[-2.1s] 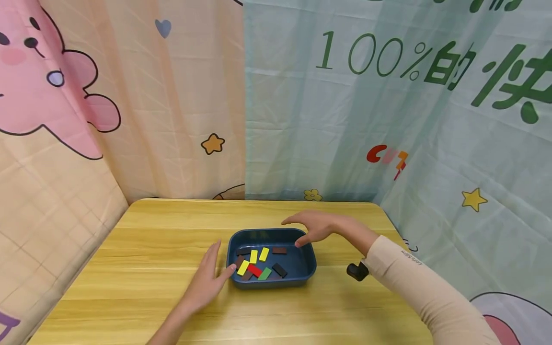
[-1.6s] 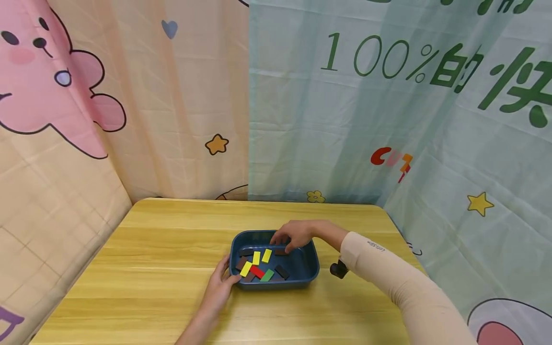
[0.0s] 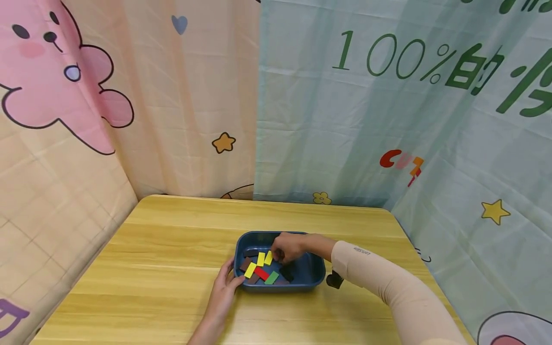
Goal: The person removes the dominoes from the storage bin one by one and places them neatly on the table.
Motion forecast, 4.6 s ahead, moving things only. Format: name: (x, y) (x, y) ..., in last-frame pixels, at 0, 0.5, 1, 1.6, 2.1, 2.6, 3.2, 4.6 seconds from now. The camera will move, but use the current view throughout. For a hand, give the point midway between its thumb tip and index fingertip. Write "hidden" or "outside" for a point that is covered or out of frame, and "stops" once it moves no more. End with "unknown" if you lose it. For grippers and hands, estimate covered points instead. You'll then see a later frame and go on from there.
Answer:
brown domino: (279, 256) (282, 255) (297, 250) (321, 237) (333, 251) stops
right hand: (277, 264) (279, 262) (289, 250) (317, 233) (330, 246) (328, 251) (329, 248) (285, 253)

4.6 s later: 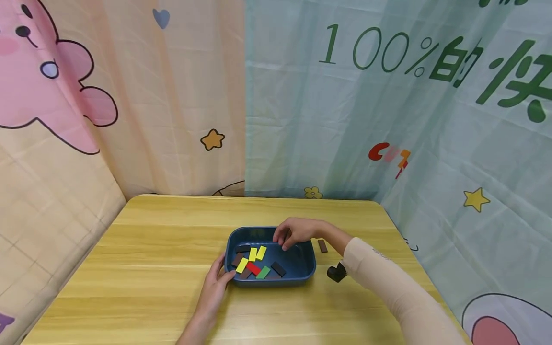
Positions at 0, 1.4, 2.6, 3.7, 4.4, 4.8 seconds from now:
black domino: (279, 269) (274, 261) (312, 234) (333, 243) stops
right hand: (277, 248) (272, 266) (308, 238) (328, 242) (328, 232) (309, 221)

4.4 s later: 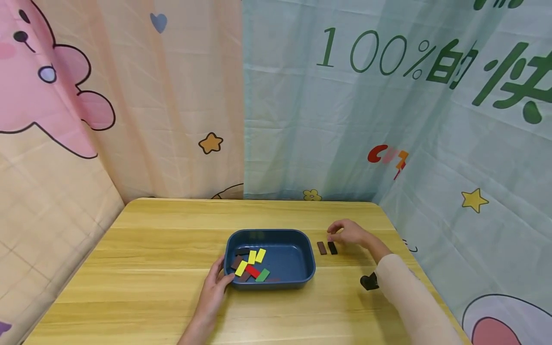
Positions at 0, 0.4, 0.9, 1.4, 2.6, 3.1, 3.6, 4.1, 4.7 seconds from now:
yellow domino: (260, 255) (260, 255) (260, 255) (260, 255) (259, 256) (262, 255) (263, 257) (268, 253) (283, 246)
right hand: (327, 236) (307, 225) (275, 233) (264, 237) (257, 257) (258, 259) (262, 261) (266, 256) (278, 248)

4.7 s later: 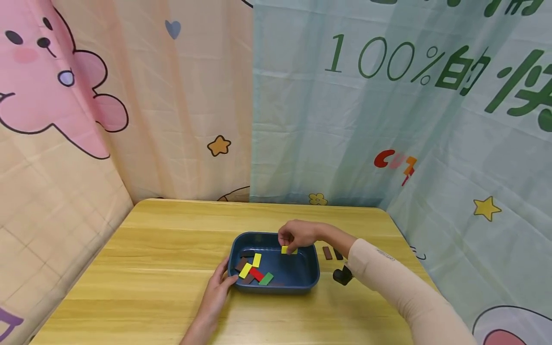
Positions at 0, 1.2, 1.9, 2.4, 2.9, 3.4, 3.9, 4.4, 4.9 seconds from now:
yellow domino: (288, 250) (336, 236) (347, 251) stops
right hand: (283, 252) (334, 234) (346, 250) (347, 251) (347, 247) (330, 237) (305, 238) (283, 254) (271, 260)

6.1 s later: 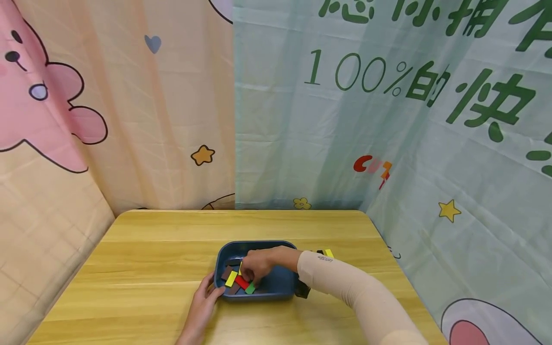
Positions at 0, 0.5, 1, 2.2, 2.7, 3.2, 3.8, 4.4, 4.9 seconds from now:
green domino: (251, 287) (254, 276) (260, 264) (300, 238) (323, 241) (337, 250) (337, 255) stops
right hand: (250, 287) (255, 279) (261, 268) (299, 244) (322, 246) (337, 256) (340, 257) (331, 241) (296, 239)

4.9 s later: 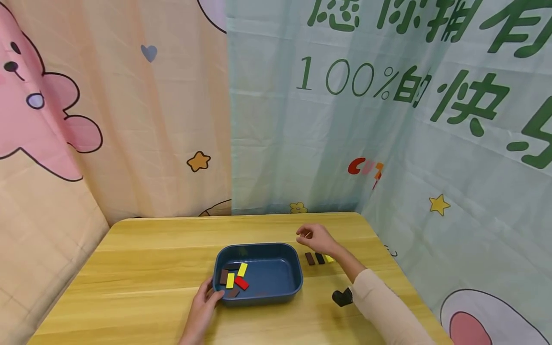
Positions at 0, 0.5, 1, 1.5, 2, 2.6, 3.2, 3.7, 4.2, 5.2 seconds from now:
yellow domino: (242, 269) (242, 269) (242, 269) (242, 269) (242, 271) (243, 272) (244, 274) (253, 261) (268, 246) (305, 252)
right hand: (295, 240) (270, 246) (259, 254) (249, 264) (241, 272) (239, 278) (244, 276) (248, 264) (263, 247) (303, 251)

